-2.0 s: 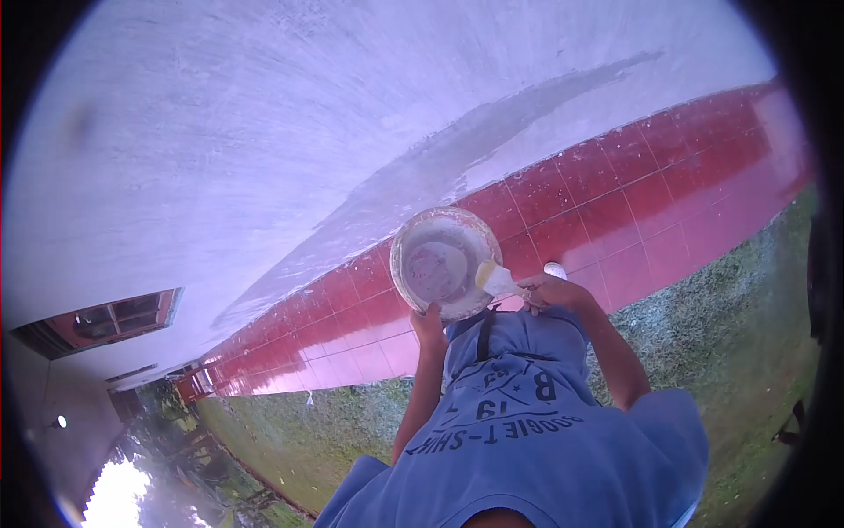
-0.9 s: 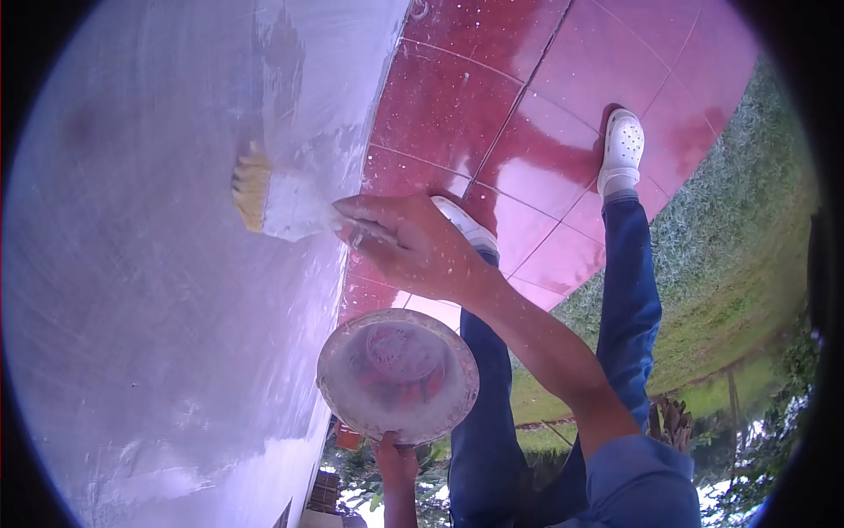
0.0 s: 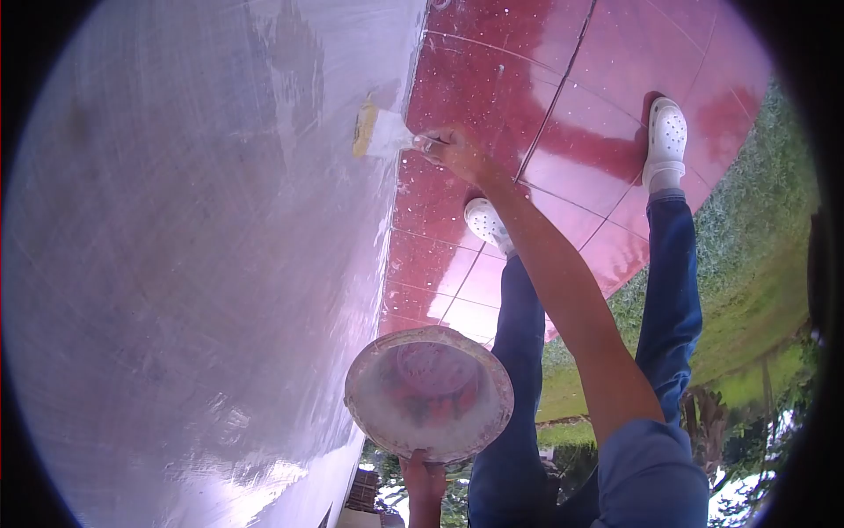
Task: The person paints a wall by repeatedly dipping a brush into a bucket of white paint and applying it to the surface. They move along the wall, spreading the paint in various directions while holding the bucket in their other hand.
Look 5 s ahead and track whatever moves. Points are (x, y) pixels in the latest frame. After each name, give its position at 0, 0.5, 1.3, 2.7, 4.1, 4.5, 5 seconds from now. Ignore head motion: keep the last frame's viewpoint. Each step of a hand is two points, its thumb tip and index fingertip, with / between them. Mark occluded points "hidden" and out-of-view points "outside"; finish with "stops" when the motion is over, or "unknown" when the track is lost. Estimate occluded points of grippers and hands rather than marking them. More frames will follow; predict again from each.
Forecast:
wide white paintbrush: (392, 135) (417, 152) (408, 175) (455, 90) (477, 82) (235, 314) (400, 43)
right hand: (419, 145)/(416, 144) (443, 162)/(437, 162) (419, 202)/(417, 195) (459, 100)/(461, 102) (475, 90)/(481, 95) (396, 225)/(361, 194) (445, 71)/(446, 78)

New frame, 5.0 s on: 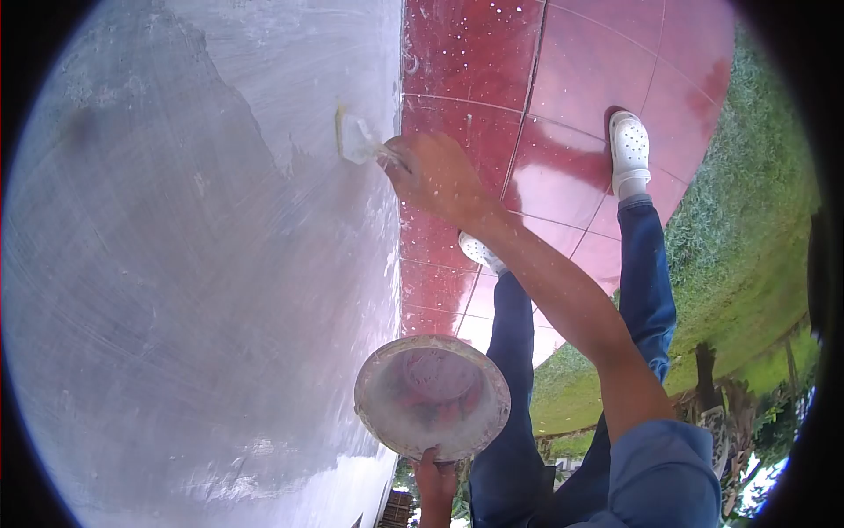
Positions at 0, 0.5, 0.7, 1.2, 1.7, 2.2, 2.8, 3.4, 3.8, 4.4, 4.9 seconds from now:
paint-stained plastic bucket: (433, 397) (430, 401) (435, 399) (439, 406) (438, 410) (439, 421) (427, 465) outside outside outside hidden
wide white paintbrush: (361, 141) (404, 123) (366, 132) (397, 140) (270, 369) (269, 172) (372, 220) hidden hidden hidden hidden
left hand: (438, 452)/(421, 432) (436, 454)/(419, 436) (438, 453)/(418, 436) (439, 459)/(418, 442) (439, 462)/(424, 448) (442, 474)/(427, 457) (444, 512)/(430, 488) outside outside outside outside
right hand: (395, 161)/(400, 160) (427, 138)/(430, 140) (398, 151)/(405, 149) (413, 158)/(413, 161) (319, 340)/(309, 327) (314, 203)/(340, 204) (459, 215)/(467, 207) unknown

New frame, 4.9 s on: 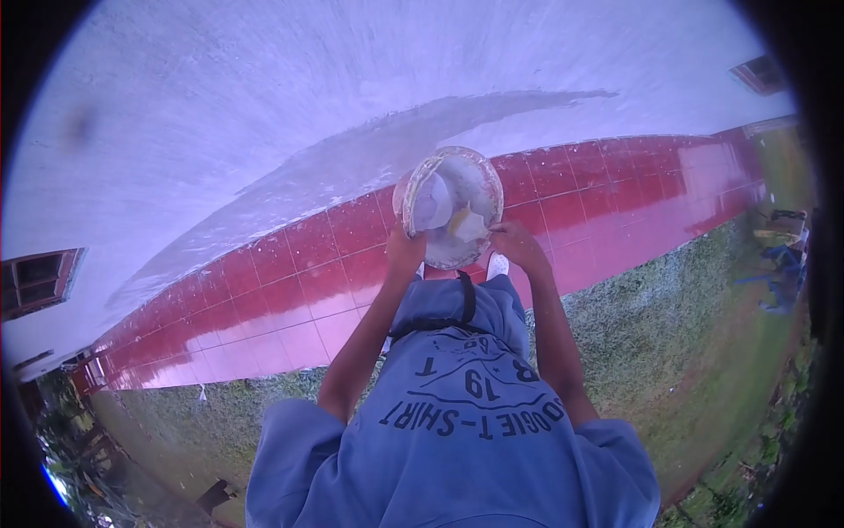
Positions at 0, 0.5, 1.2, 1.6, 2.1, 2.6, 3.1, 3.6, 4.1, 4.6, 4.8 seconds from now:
paint-stained plastic bucket: (448, 206) (542, 217) (553, 224) (556, 214) (514, 226) (423, 241) (404, 233) (409, 231) (408, 237) (414, 247) (422, 258)
wide white paintbrush: (471, 228) (536, 223) (559, 238) (557, 230) (527, 224) (463, 194) (416, 182) (412, 186) (408, 190) (407, 185) (406, 182)
left hand: (425, 234)/(409, 214) (524, 249)/(505, 228) (535, 251)/(522, 231) (536, 238)/(524, 218) (491, 238)/(480, 225) (414, 250)/(405, 245) (402, 241)/(391, 240) (405, 239)/(397, 238) (408, 245)/(399, 246) (410, 254)/(403, 255) (410, 271)/(407, 268)
right hand: (494, 236)/(490, 231) (549, 224)/(550, 221) (576, 256)/(572, 243) (569, 244)/(568, 235) (540, 240)/(535, 239) (465, 203)/(464, 200) (417, 190)/(419, 186) (489, 172)/(490, 168) (419, 193)/(416, 188) (464, 174)/(468, 171) (405, 187)/(407, 184)

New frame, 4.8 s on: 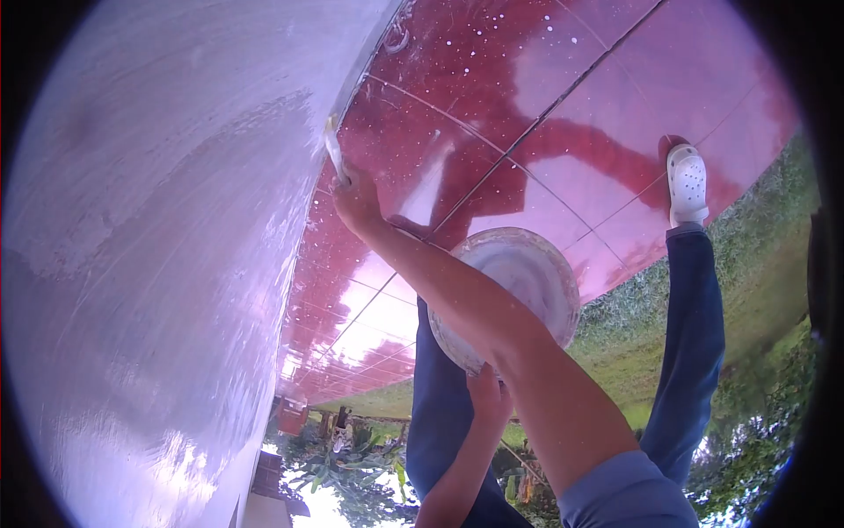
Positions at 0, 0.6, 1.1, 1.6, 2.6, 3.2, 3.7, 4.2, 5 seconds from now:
paint-stained plastic bucket: (512, 288) (512, 302) (516, 303) (511, 308) (532, 288) (531, 299) (533, 298) (538, 282) (533, 287)
wide white paintbrush: (335, 150) (336, 135) (338, 118) (373, 45) (297, 221) (312, 157) (337, 85) (313, 120) outside
left hand: (502, 369)/(492, 353) (506, 367)/(483, 348) (511, 363)/(491, 348) (516, 361)/(495, 344) (516, 356)/(506, 342) (520, 360)/(502, 342) (523, 359)/(499, 338) (523, 359)/(512, 341) (522, 350)/(508, 327)
right hand: (341, 168)/(342, 149) outside (372, 120)/(351, 104) (373, 87)/(373, 71) (325, 253)/(311, 220) unknown

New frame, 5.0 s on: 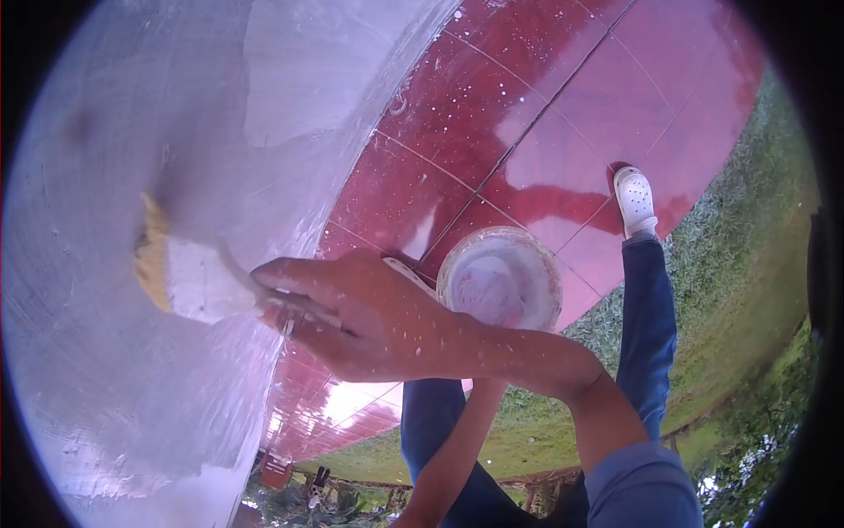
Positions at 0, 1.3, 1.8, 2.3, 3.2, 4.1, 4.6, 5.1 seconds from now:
paint-stained plastic bucket: (498, 288) (513, 279) (512, 285) (516, 279) (527, 271) (570, 402) (576, 527) hidden
wide white paintbrush: (218, 280) (340, 126) (362, 138) (124, 341) (309, 117) hidden hidden hidden
left hand: (493, 340)/(481, 325) (500, 333)/(489, 321) (503, 336)/(489, 320) (517, 336)/(501, 319) (511, 324)/(501, 312) (550, 475)/(526, 446) outside/(557, 524) unknown
right hand: (274, 308)/(263, 285) (365, 155)/(380, 172) (376, 154)/(378, 163) (246, 280)/(274, 278) (339, 134)/(343, 134) unknown

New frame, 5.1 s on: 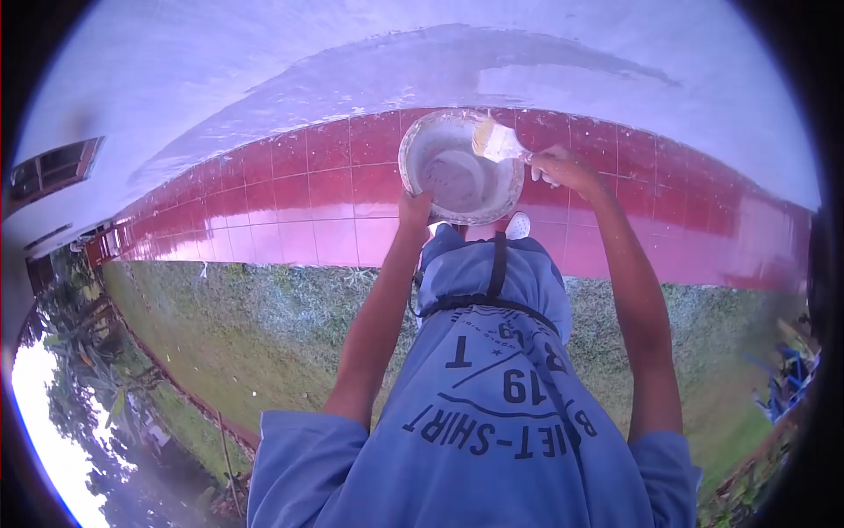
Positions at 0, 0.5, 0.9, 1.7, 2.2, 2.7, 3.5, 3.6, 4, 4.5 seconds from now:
paint-stained plastic bucket: (460, 166) (404, 198) (368, 238) (343, 230) (346, 220) (362, 221) (478, 192) (494, 182) (518, 137) (474, 94)
wide white paintbrush: (502, 144) (474, 191) (430, 214) (387, 188) (388, 204) (401, 206) (525, 201) (548, 192) (643, 167) (675, 153)
left hand: (433, 192)/(428, 185) (371, 222)/(345, 207) (332, 243)/(316, 243) (309, 236)/(299, 225) (317, 224)/(306, 206) (332, 222)/(324, 208) (430, 175)/(419, 171) (446, 165)/(433, 163) (477, 119)/(464, 117) (437, 82)/(426, 81)
right hand: (527, 156)/(537, 175) (508, 201)/(502, 190) (430, 195)/(438, 192) (388, 187)/(393, 178) (385, 203)/(392, 191) (409, 203)/(408, 196) (544, 210)/(534, 197) (568, 207)/(559, 193) (653, 189)/(648, 171) (678, 171)/(676, 161)

